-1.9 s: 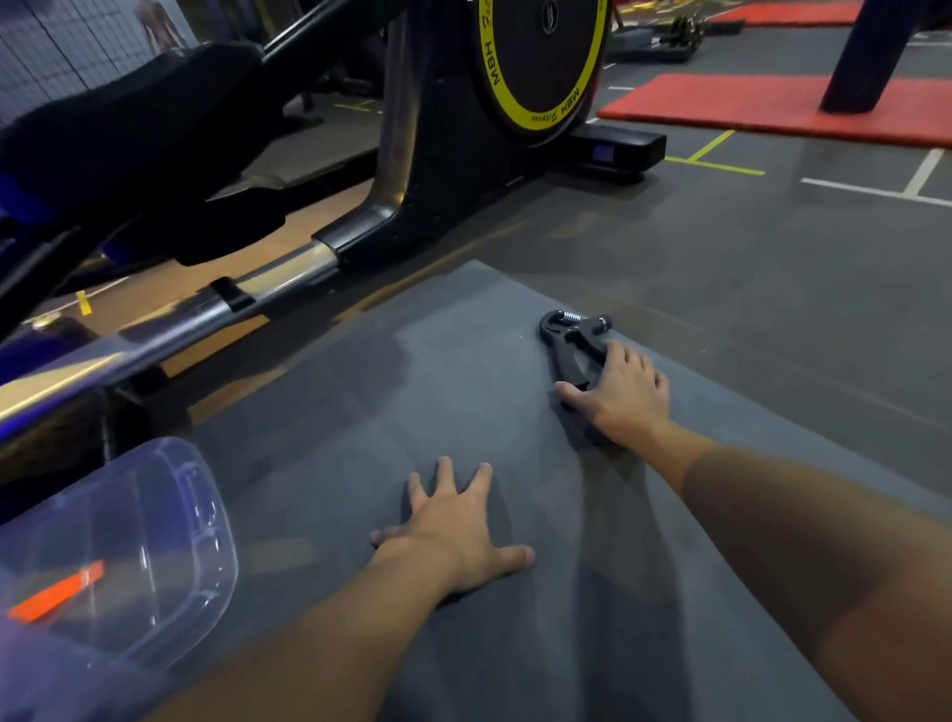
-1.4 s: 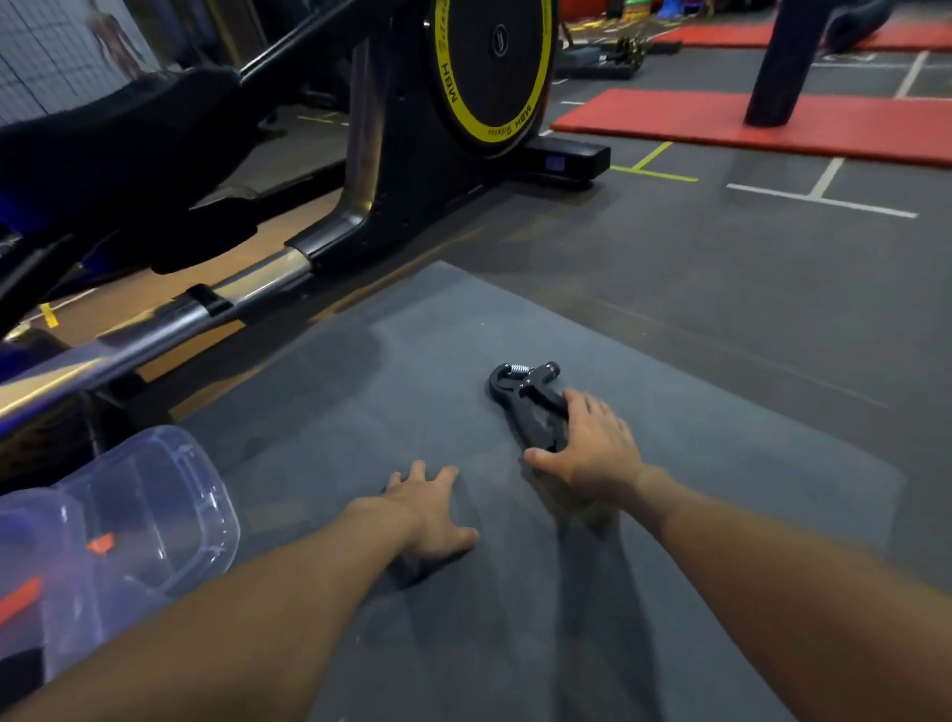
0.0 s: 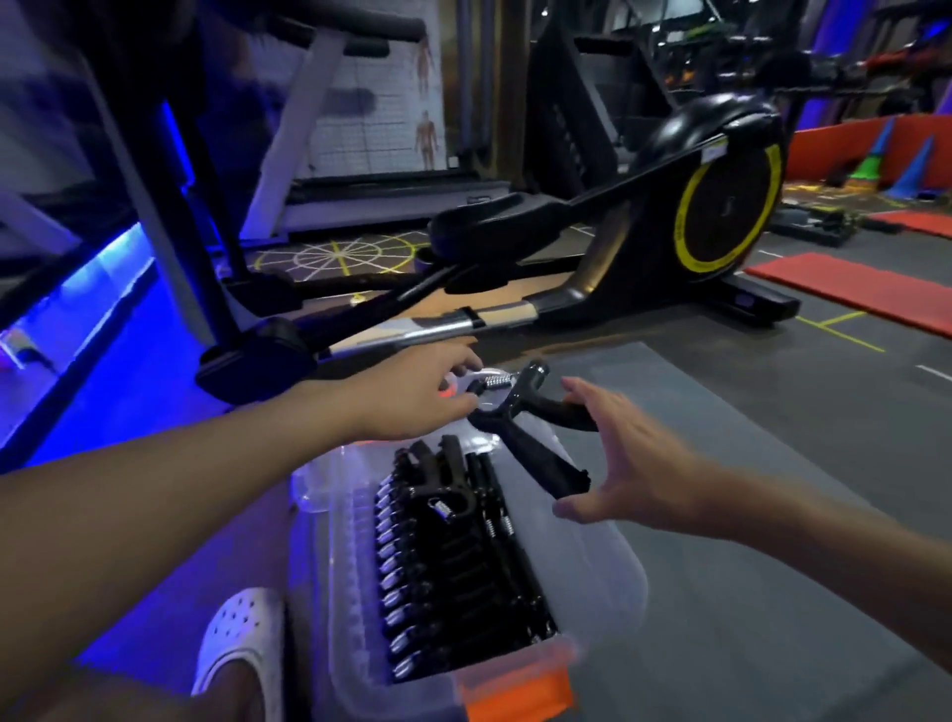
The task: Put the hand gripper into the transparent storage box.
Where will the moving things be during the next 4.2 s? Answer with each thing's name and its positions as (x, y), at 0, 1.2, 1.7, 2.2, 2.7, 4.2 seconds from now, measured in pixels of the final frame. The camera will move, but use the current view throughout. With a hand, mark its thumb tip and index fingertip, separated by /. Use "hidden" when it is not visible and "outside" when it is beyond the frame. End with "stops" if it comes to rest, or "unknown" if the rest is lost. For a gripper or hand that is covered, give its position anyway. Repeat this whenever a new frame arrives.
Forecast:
black hand gripper: (530, 418) (453, 440) (448, 451) (462, 566) (461, 592) (461, 587)
left hand: (478, 398)/(484, 374) (417, 423)/(419, 416) (413, 444)/(415, 434) (370, 519)/(377, 464) (366, 531)/(371, 457) (376, 525)/(383, 453)
right hand: (550, 508)/(560, 371) (441, 502)/(450, 442) (422, 507)/(455, 485) (474, 630)/(461, 564) (479, 654)/(466, 592) (473, 607)/(465, 561)

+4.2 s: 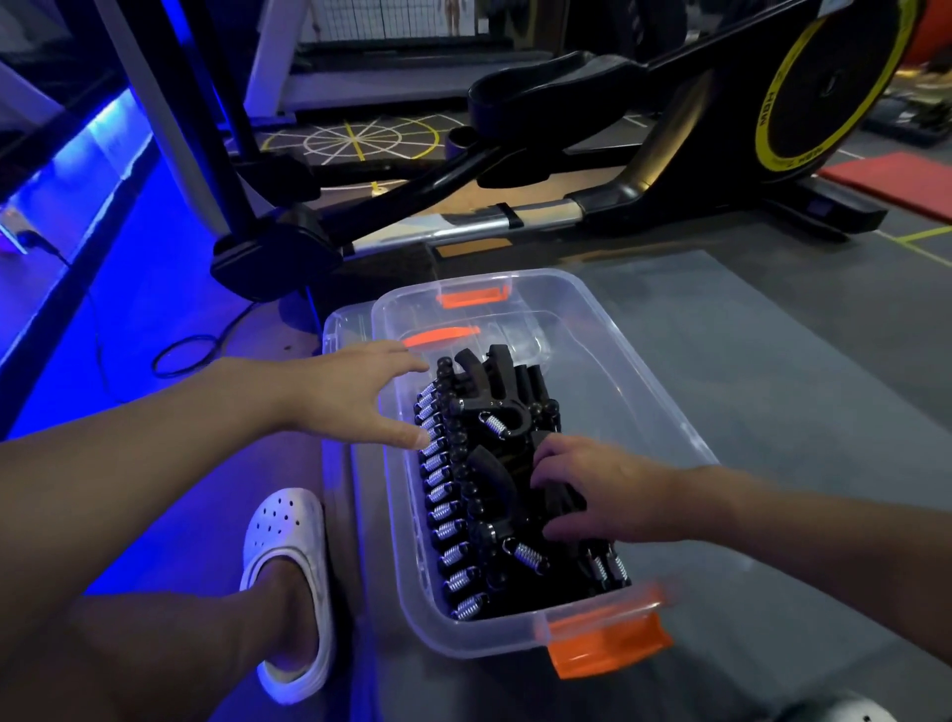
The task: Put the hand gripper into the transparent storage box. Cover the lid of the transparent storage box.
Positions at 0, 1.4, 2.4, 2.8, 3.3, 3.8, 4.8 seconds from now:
transparent lid with orange handle: (439, 342) (448, 331) (519, 296) (589, 277) (676, 248) (559, 303) (523, 372)
left hand: (438, 443)/(437, 362) (647, 355)/(626, 311) (643, 356)/(623, 310) (645, 351)/(625, 309) (593, 308)/(595, 264) (477, 377)/(503, 330) (392, 423)/(420, 403)
right hand: (541, 531)/(527, 483) (548, 371)/(538, 343) (594, 347)/(592, 331) (599, 319)/(612, 304) (666, 288)/(696, 286) (535, 416)/(577, 396) (658, 412)/(678, 377)

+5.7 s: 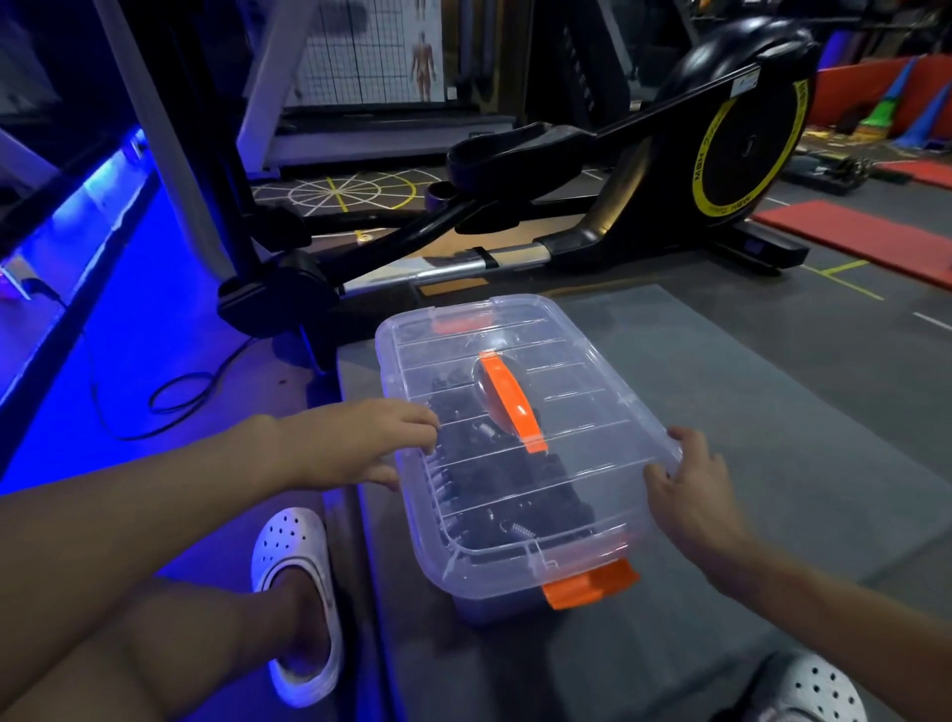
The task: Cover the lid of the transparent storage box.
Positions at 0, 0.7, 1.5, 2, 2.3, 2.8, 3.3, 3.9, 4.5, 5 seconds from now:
transparent storage box: (524, 484) (536, 456) (582, 425) (597, 408) (594, 406) (602, 409) (605, 398) stops
transparent lid with orange handle: (513, 414) (532, 398) (596, 373) (610, 361) stops
left hand: (406, 477)/(425, 449) (436, 483)/(490, 438) (623, 466)/(635, 411) (677, 452)/(670, 394) (682, 451)/(673, 393) (662, 395)/(628, 396) (492, 361)/(473, 351) (470, 326)/(481, 340) (474, 317)/(465, 346) (477, 329)/(474, 343)
right hand: (661, 465)/(663, 430) (687, 429)/(692, 401) (720, 418)/(777, 434) (743, 412)/(747, 409) (750, 412)/(748, 404) (759, 403)/(750, 405) (628, 374)/(634, 357) (523, 359)/(528, 339) (486, 315)/(481, 296) (504, 312)/(481, 293)

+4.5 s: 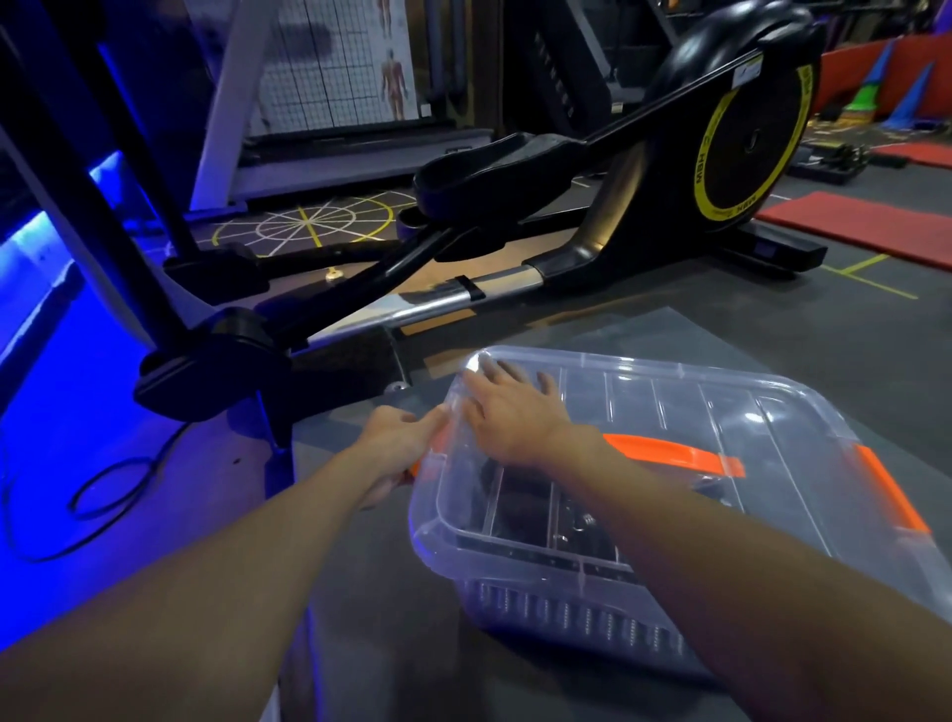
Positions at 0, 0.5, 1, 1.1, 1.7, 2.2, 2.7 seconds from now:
transparent storage box: (654, 521) (654, 521) (654, 521) (654, 521) (636, 544) (624, 537) (590, 529)
transparent lid with orange handle: (654, 460) (654, 460) (654, 460) (654, 460) (647, 464) (625, 461) (588, 455)
left hand: (450, 403)/(443, 440) (454, 429)/(452, 443) (459, 421)/(428, 455) (459, 421)/(432, 451) (531, 453)/(466, 396) (507, 468)/(434, 413) (472, 469)/(403, 423)
right hand: (466, 400)/(459, 368) (491, 391)/(460, 364) (494, 401)/(460, 358) (493, 402)/(462, 359) (757, 468)/(793, 428) (742, 472)/(777, 437) (698, 456)/(725, 416)

